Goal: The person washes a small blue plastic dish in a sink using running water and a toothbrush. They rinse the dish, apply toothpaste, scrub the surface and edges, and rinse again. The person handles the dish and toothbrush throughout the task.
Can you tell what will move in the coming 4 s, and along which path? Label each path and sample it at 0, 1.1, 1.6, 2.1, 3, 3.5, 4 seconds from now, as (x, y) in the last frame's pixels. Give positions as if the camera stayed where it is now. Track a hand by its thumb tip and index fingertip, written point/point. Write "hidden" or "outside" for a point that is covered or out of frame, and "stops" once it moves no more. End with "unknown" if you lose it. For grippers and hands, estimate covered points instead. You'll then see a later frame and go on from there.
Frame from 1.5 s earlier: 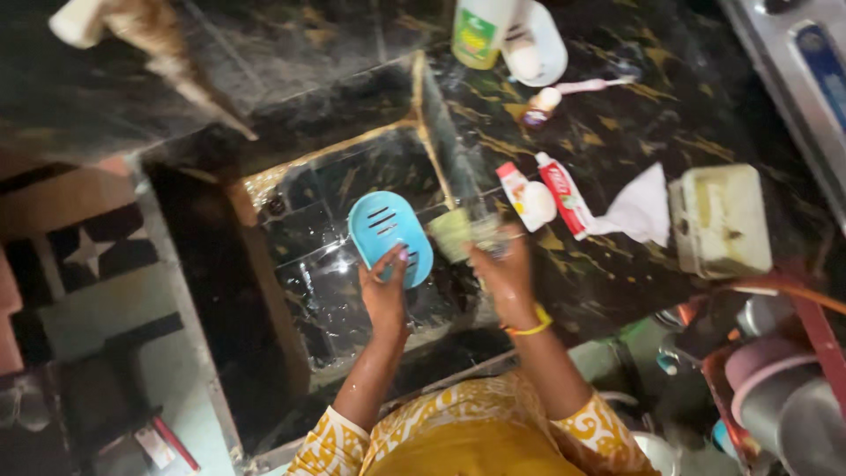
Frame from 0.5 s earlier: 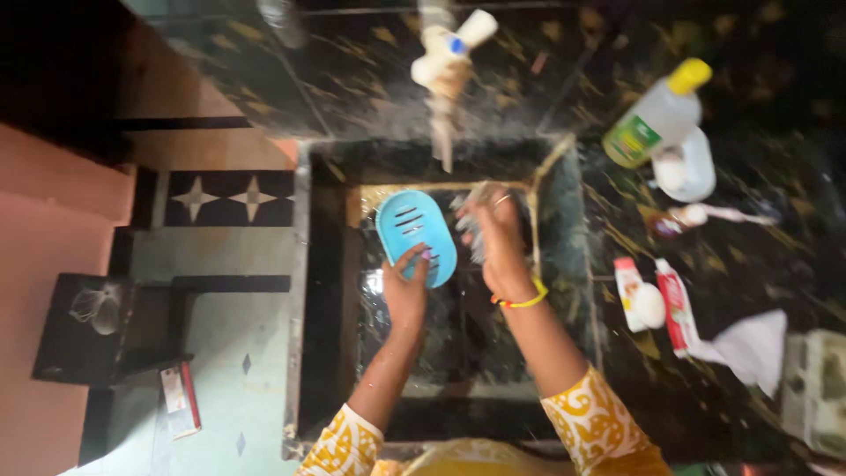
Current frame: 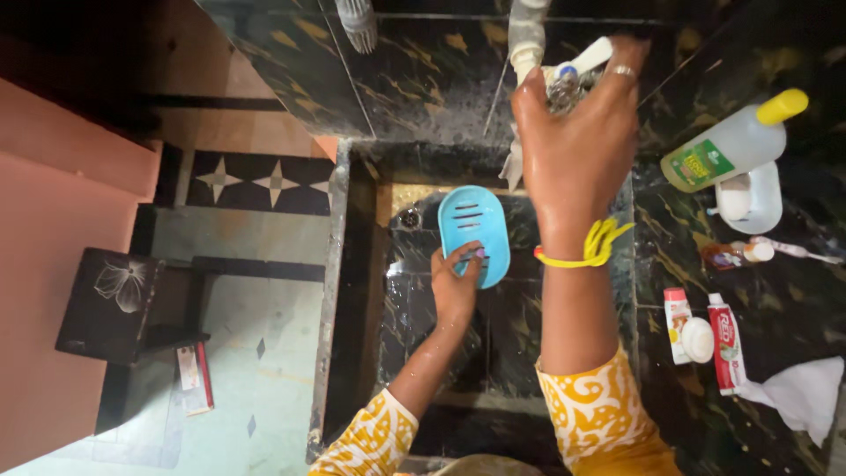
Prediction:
blue plastic soap dish: (473, 235) (432, 266) (441, 268) (438, 260) (475, 278) (469, 252) (480, 306)
steel wool scrubber: (568, 90) (496, 221) (574, 114) (486, 209) (487, 243) (496, 245) (508, 290)
left hand: (479, 257)/(475, 247) (435, 283)/(434, 274) (444, 283)/(441, 273) (446, 279)/(437, 262) (479, 289)/(470, 264) (474, 273)/(466, 250) (629, 86)/(569, 46)
right hand: (536, 79)/(614, 36) (494, 190)/(504, 188) (521, 109)/(550, 48) (478, 194)/(478, 181) (490, 271)/(480, 255) (478, 274)/(495, 243) (497, 294)/(500, 275)

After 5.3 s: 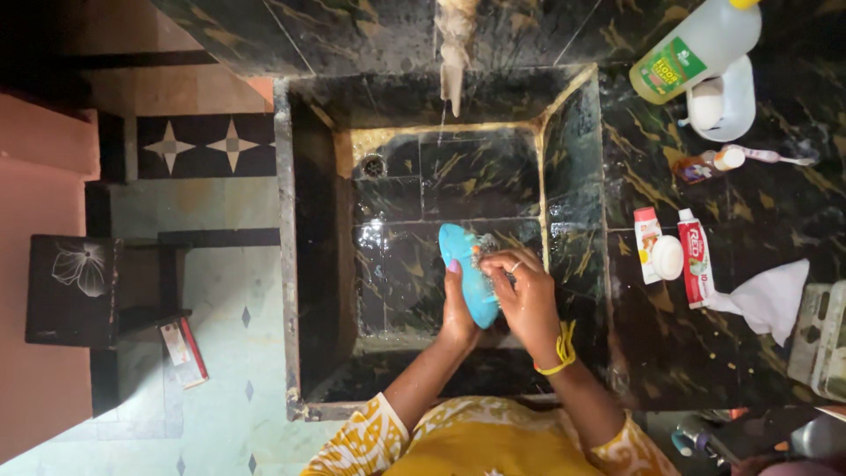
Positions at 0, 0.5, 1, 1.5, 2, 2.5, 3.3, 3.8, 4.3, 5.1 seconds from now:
blue plastic soap dish: (468, 274) (472, 285) (490, 296) (494, 301) (486, 302) (488, 286) (492, 263) (484, 266) (476, 273) (478, 287)
steel wool scrubber: (488, 251) (497, 265) (508, 240) (509, 246) (504, 242) (490, 255) (553, 233) (485, 232) (477, 277) (486, 289)
left hand: (447, 268)/(480, 259) (445, 269)/(488, 254) (491, 307)/(482, 244) (493, 314)/(495, 253) (489, 314)/(491, 253) (495, 299)/(486, 284) (467, 267)/(461, 230) (451, 267)/(453, 241) (447, 260)/(455, 241) (452, 270)/(466, 248)
right hand: (489, 283)/(483, 274) (505, 292)/(496, 277) (514, 265)/(503, 257) (519, 271)/(513, 265) (517, 275)/(496, 263) (507, 267)/(504, 253) (555, 246)/(565, 227) (487, 253)/(485, 235) (512, 292)/(488, 281) (491, 314)/(485, 305)

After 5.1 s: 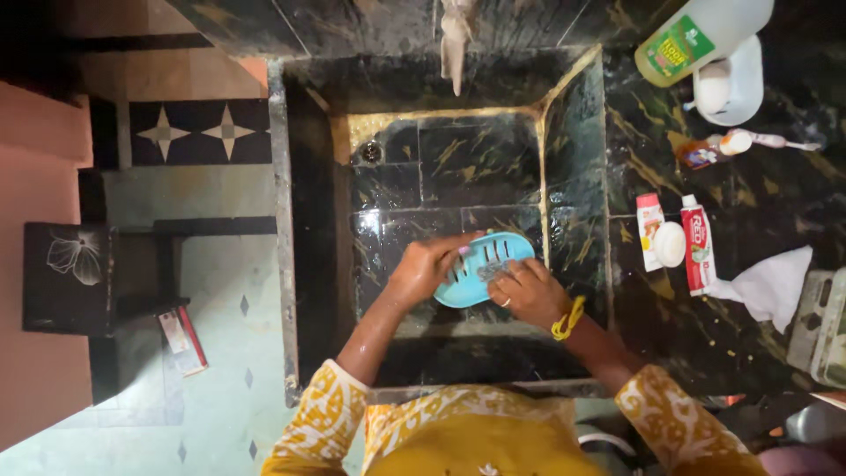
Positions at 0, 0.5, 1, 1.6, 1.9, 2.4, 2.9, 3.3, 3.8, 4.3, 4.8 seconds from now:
blue plastic soap dish: (482, 268) (452, 262) (467, 277) (477, 255) (478, 251) (482, 257) (489, 269) (480, 251) (479, 254) (465, 246) (464, 247)
steel wool scrubber: (490, 270) (463, 278) (486, 255) (476, 266) (480, 244) (476, 238) (472, 242) (470, 242) (474, 236) (480, 245) (475, 260)
left hand: (456, 251)/(471, 229) (422, 250)/(428, 218) (443, 262)/(444, 234) (449, 240)/(447, 225) (450, 238)/(451, 223) (452, 241)/(456, 226) (456, 244)/(463, 234) (455, 236)/(458, 226) (455, 238)/(451, 224) (437, 238)/(429, 219) (431, 236)/(426, 215)
right hand: (495, 295)/(490, 287) (483, 306)/(471, 293) (483, 281)/(472, 265) (487, 270)/(477, 259) (487, 259)/(481, 247) (472, 244)/(472, 229) (469, 251)/(466, 238) (468, 255)/(467, 247) (480, 249)/(476, 233) (476, 265)/(471, 250) (479, 281)/(469, 262)

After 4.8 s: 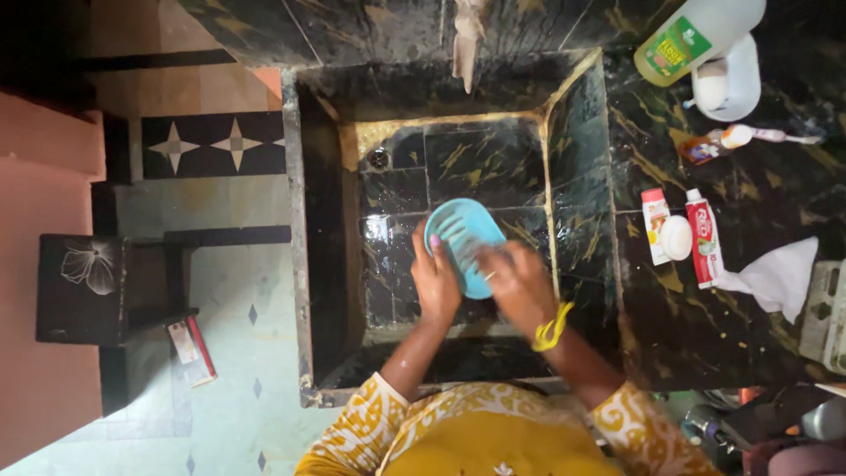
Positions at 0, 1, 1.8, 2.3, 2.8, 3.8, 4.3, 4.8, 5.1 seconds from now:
blue plastic soap dish: (467, 246) (472, 248) (475, 274) (468, 256) (470, 265) (478, 244) (477, 245) (473, 235) (484, 237)
steel wool scrubber: (477, 258) (473, 288) (484, 274) (475, 277) (469, 271) (484, 254) (489, 255) (477, 279) (479, 270)
left hand: (435, 235)/(430, 216) (445, 236)/(440, 219) (456, 249)/(450, 236) (450, 239)/(445, 232) (443, 246)/(440, 231) (447, 244)/(436, 223) (447, 246)/(436, 225) (445, 233)/(432, 212) (466, 252)/(445, 222)
right hand: (482, 279)/(472, 260) (482, 301)/(470, 284) (498, 298)/(486, 283) (491, 298)/(482, 282) (474, 270)/(471, 259) (491, 269)/(487, 262) (489, 277)/(483, 263) (475, 297)/(477, 272) (481, 295)/(480, 278)

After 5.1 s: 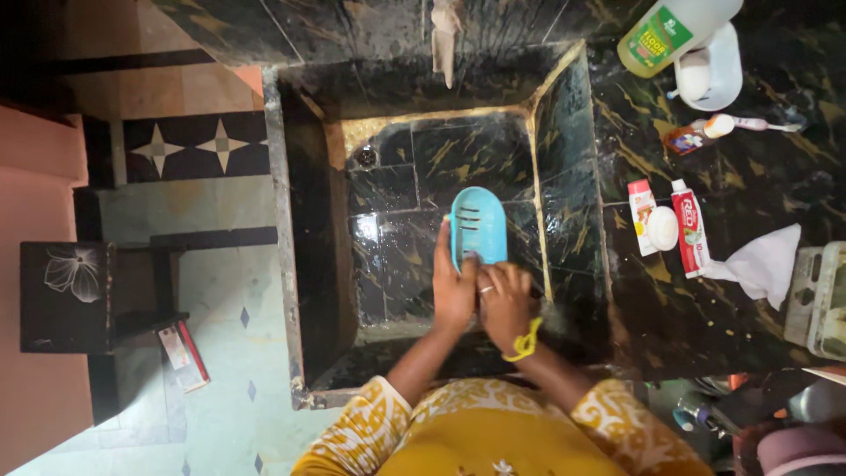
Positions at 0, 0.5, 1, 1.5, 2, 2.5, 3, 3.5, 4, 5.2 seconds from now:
blue plastic soap dish: (477, 233) (472, 258) (472, 251) (455, 249) (455, 254) (461, 251) (464, 261) (458, 245) (472, 252) (488, 279)
steel wool scrubber: (473, 266) (467, 269) (459, 278) (465, 272) (460, 282) (485, 260) (483, 276) (484, 258) (466, 299) (488, 288)
left hand: (460, 247)/(437, 219) (439, 257)/(443, 236) (439, 262)/(442, 237) (444, 267)/(416, 246) (438, 266)/(417, 241) (444, 271)/(430, 245) (444, 275)/(429, 248) (440, 265)/(428, 237) (443, 273)/(438, 238) (454, 275)/(457, 262)
right hand: (476, 290)/(474, 273) (478, 302)/(462, 283) (477, 309)/(461, 287) (474, 305)/(461, 286) (471, 297)/(464, 279) (489, 296)/(473, 276) (491, 299)/(474, 274) (495, 290)/(478, 265) (465, 318)/(460, 296) (492, 296)/(485, 288)

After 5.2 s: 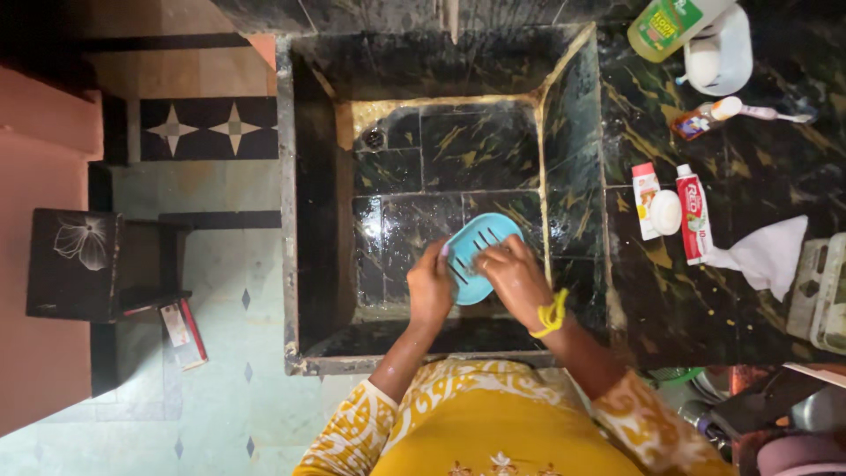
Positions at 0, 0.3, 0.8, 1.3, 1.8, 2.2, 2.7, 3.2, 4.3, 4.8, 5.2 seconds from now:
blue plastic soap dish: (481, 258) (479, 257) (494, 257) (491, 254) (481, 261) (473, 253) (476, 254) (468, 248) (446, 240) (454, 245) (468, 248)
steel wool scrubber: (480, 263) (480, 261) (465, 258) (465, 280) (473, 254) (484, 259) (467, 238) (475, 266) (469, 262) (459, 276) (472, 267)
left hand: (448, 252)/(452, 240) (447, 254)/(450, 241) (449, 246)/(452, 238) (452, 243)/(453, 237) (449, 245)/(451, 237) (445, 243)/(447, 235) (440, 242)/(443, 233) (431, 237)/(432, 230) (441, 255)/(385, 241) (432, 254)/(410, 227) (432, 246)/(424, 231)
right hand: (483, 271)/(477, 264) (487, 267)/(481, 267) (473, 268)/(468, 267) (469, 288)/(467, 290) (483, 260)/(477, 261) (485, 258)/(475, 261) (479, 247)/(474, 246) (466, 273)/(463, 271) (470, 283)/(460, 268) (474, 296)/(464, 280) (492, 284)/(477, 267)

